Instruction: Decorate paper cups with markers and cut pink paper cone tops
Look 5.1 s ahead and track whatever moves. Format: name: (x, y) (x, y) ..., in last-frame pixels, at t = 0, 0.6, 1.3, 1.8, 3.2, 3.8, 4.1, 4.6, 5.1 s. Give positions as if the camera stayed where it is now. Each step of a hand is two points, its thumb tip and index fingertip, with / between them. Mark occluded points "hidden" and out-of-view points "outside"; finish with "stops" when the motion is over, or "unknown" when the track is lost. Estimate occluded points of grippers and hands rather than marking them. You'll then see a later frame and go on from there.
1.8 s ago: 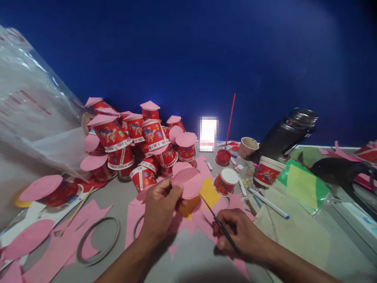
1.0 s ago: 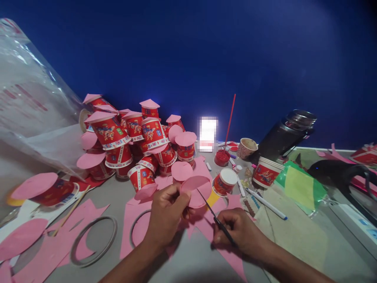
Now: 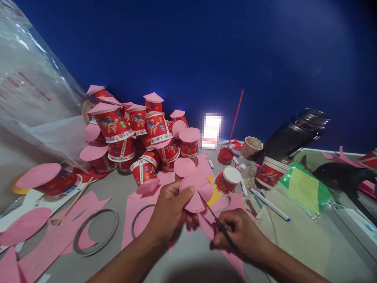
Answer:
pink paper circles with a slit: (196, 193) (195, 194) (195, 192) (206, 203) (222, 212) (218, 204) (217, 206) (217, 210) (220, 212)
black-handled scissors: (219, 223) (220, 226) (221, 226) (275, 245) hidden hidden (301, 245) stops
left hand: (201, 187)/(195, 201) (199, 190)/(190, 214) (198, 192)/(192, 205) (216, 209)/(208, 196) (225, 217)/(223, 208) (228, 211)/(219, 198) (225, 207)/(218, 197) (224, 202)/(214, 198) (221, 203)/(211, 205)
right hand: (209, 244)/(224, 242) (207, 244)/(222, 242) (212, 253)/(230, 240) (293, 270)/(285, 262) (231, 202)/(242, 207) (226, 214)/(231, 210) (221, 217)/(229, 217) (219, 215)/(226, 213) (223, 209)/(230, 212)

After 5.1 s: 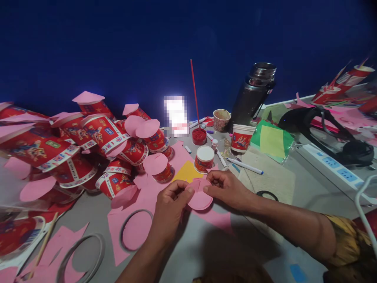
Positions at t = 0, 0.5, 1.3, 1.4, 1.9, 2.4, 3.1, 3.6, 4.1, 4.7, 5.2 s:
pink paper circles with a slit: (199, 194) (200, 199) (201, 205) (201, 205) (206, 209) (207, 203) (205, 207) (203, 205) (203, 206) (203, 207) (204, 211)
left hand: (197, 186)/(191, 191) (199, 190)/(190, 187) (200, 193)/(189, 191) (200, 194)/(189, 189) (206, 198)/(198, 195) (207, 200)/(202, 208) (206, 196)/(202, 204) (202, 196)/(199, 203) (203, 197)/(198, 206) stops
right hand: (201, 190)/(210, 190) (202, 192)/(210, 191) (203, 200)/(210, 197) (203, 201)/(209, 198) (204, 197)/(207, 199) (207, 190)/(210, 193) (206, 194)/(208, 197) (204, 195)/(208, 198) (205, 197)/(210, 199) (205, 198)/(211, 200) (203, 198)/(208, 201)

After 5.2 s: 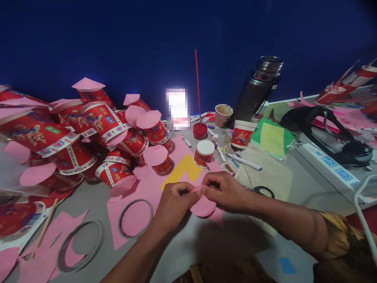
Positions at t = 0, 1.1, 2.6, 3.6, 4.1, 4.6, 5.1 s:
pink paper circles with a slit: (202, 201) (204, 195) (194, 201) stops
marker-decorated white cup with pink cone top: hidden (272, 121) (257, 150) (179, 179) (175, 178) (181, 177) (176, 180)
left hand: (203, 191)/(197, 200) (199, 184)/(196, 195) (193, 194)/(187, 175) (191, 196)/(178, 171) (174, 198)/(178, 167) (180, 188)/(180, 165) (173, 193)/(174, 161)
right hand: (201, 190)/(205, 193) (203, 181)/(199, 173) (259, 158)/(270, 111) (197, 185)/(190, 158) (194, 185)/(197, 177) (203, 176)/(204, 185) (197, 180)/(199, 184)

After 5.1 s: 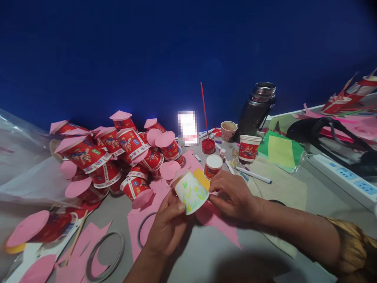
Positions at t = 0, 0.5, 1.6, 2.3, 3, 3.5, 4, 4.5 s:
marker-decorated white cup with pink cone top: (190, 192) (193, 191) (193, 192) (194, 191) (193, 190) (196, 188) (182, 187) (173, 202)
left hand: (189, 203)/(187, 174) (198, 200)/(189, 176) (193, 200)/(191, 184) (191, 196)/(187, 176) (199, 203)/(190, 179) (201, 199)/(192, 179) (187, 199)/(178, 177) (176, 211)/(172, 188)
right hand: (209, 192)/(211, 195) (211, 193)/(212, 201) (209, 190)/(211, 195) (209, 190)/(211, 194) (210, 190)/(213, 196) (210, 191)/(215, 200) (207, 190)/(212, 193) (216, 197)/(220, 202)

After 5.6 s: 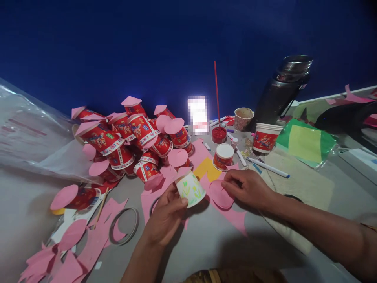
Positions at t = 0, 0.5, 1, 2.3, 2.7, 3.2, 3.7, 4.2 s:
marker-decorated white cup with pink cone top: (190, 188) (202, 160) stops
left hand: (190, 198)/(188, 178) (209, 171)/(196, 152) unknown
right hand: (223, 183)/(228, 189) (221, 185)/(228, 192) (221, 185)/(227, 191) (221, 193)/(225, 196) (220, 195)/(224, 198) (222, 188)/(224, 192) (269, 161)/(273, 166) (247, 172)/(254, 175)

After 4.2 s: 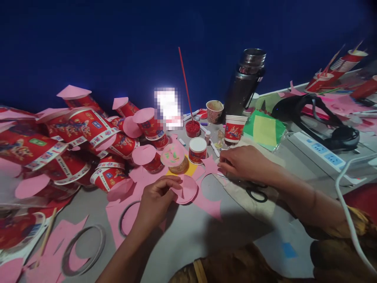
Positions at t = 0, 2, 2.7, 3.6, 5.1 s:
pink paper circles with a slit: (184, 189) (183, 188) (177, 202) (185, 208) (177, 186)
marker-decorated white cup with pink cone top: (175, 158) (175, 158) (175, 158) (139, 143) (134, 149)
pink paper scrap with curved cutouts: (202, 200) (299, 256) hidden hidden hidden
left hand: (176, 192)/(180, 189) (178, 189)/(177, 184) (174, 193)/(178, 192) (176, 203)/(183, 199) (173, 180)/(171, 181)
right hand: (220, 163)/(226, 165) (300, 237)/(314, 245) (202, 155)/(198, 140) (140, 148)/(115, 121) (208, 142)/(205, 133)

